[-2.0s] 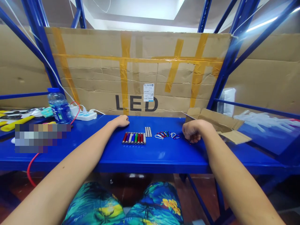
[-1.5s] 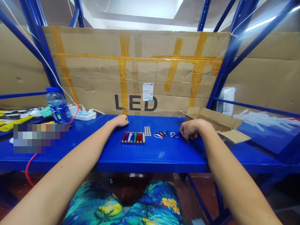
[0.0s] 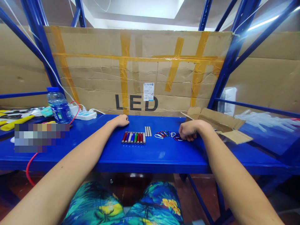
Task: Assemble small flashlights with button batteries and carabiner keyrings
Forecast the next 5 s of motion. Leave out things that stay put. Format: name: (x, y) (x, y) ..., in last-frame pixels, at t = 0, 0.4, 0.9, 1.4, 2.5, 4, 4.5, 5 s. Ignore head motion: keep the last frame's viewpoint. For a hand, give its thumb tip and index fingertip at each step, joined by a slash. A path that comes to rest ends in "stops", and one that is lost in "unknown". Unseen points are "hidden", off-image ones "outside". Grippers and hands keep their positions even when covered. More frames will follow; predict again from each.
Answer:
silver mini flashlight: (144, 138) (144, 138) (144, 138) (144, 138) (144, 138) (157, 137) (160, 125) (160, 127)
left hand: (128, 123)/(127, 124) (128, 123)/(127, 123) (128, 123)/(127, 124) (128, 123)/(127, 123) (143, 131)/(144, 132) (147, 133)/(149, 135) (143, 124)/(149, 127) (144, 126)/(150, 128)
right hand: (185, 139)/(186, 141) (181, 129)/(183, 130) (171, 124)/(174, 127) (171, 125)/(175, 127) (147, 137)/(148, 141) (161, 139)/(160, 139) (162, 127)/(162, 128) (161, 128)/(161, 128)

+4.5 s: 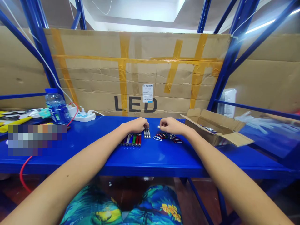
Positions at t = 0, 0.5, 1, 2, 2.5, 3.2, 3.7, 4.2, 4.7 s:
left hand: (142, 126)/(149, 129) (143, 128)/(150, 130) (139, 126)/(144, 128) (148, 126)/(146, 126) (145, 126)/(147, 127) (143, 129)/(144, 130) (146, 128)/(147, 129) stops

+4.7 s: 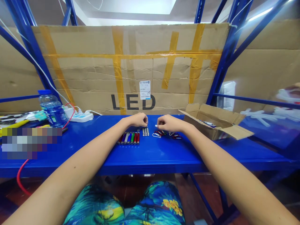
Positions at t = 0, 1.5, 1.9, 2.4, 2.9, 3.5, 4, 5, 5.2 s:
silver mini flashlight: (157, 126) (157, 126) (160, 122) (160, 123) (160, 123) (159, 124) (160, 124) (157, 121) (157, 120)
left hand: (145, 126)/(146, 125) (145, 124)/(147, 124) (152, 140)/(155, 141) (152, 142)/(154, 142) (151, 140)/(153, 139) (152, 143)/(154, 142) (144, 124)/(147, 126) (137, 127)/(136, 126) (136, 127)/(135, 127)
right hand: (159, 127)/(159, 129) (159, 127)/(159, 128) (161, 123)/(162, 124) (160, 124)/(161, 125) (160, 124)/(161, 126) (160, 125)/(161, 126) (160, 125)/(161, 126) (158, 122)/(156, 123) (159, 123)/(156, 123)

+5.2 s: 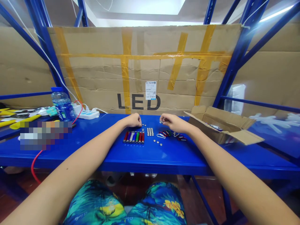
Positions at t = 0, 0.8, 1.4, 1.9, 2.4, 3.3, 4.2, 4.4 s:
left hand: (140, 127)/(140, 126) (158, 119)/(161, 119) (143, 122)/(146, 121) (142, 125)/(141, 125) (158, 118)/(160, 119) (144, 125)/(147, 127) (158, 121)/(159, 121) (158, 121)/(159, 121)

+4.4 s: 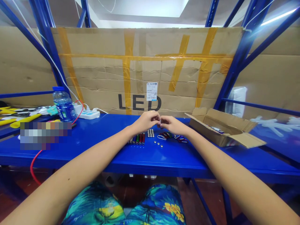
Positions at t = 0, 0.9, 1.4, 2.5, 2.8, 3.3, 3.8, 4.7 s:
silver flashlight end cap: hidden (144, 128) (156, 117) (157, 119) (157, 119) (157, 119) (158, 119) hidden
left hand: (159, 122)/(160, 122) (143, 131)/(142, 131) (156, 120)/(157, 119) stops
right hand: (160, 126)/(159, 126) (161, 123)/(158, 123) (159, 123)/(158, 123) (160, 122)/(163, 120) (160, 119)/(160, 123) (161, 120)/(160, 124) (160, 121)/(162, 122) (159, 119)/(158, 121)

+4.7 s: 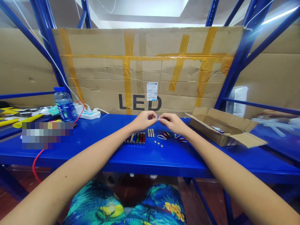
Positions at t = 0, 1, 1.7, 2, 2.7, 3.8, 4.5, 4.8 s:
silver mini flashlight: (158, 119) (143, 110) (143, 111) (149, 112) (156, 118) (156, 117) (154, 118) (156, 114)
silver carabiner keyring: (162, 137) (161, 137) (161, 136) (166, 127) (163, 124) (162, 117) (162, 118) (165, 115)
left hand: (157, 120)/(157, 121) (144, 105)/(144, 104) (145, 105)/(145, 104) (153, 113)/(155, 113) (156, 119)/(158, 120) (157, 118)/(158, 115) (156, 118)/(155, 120) (153, 114)/(152, 115)
right hand: (159, 119)/(158, 121) (159, 140)/(161, 141) (161, 140)/(163, 141) (165, 124)/(168, 126) (159, 120)/(159, 122) (163, 116)/(163, 121) (161, 118)/(159, 122) (164, 113)/(163, 117)

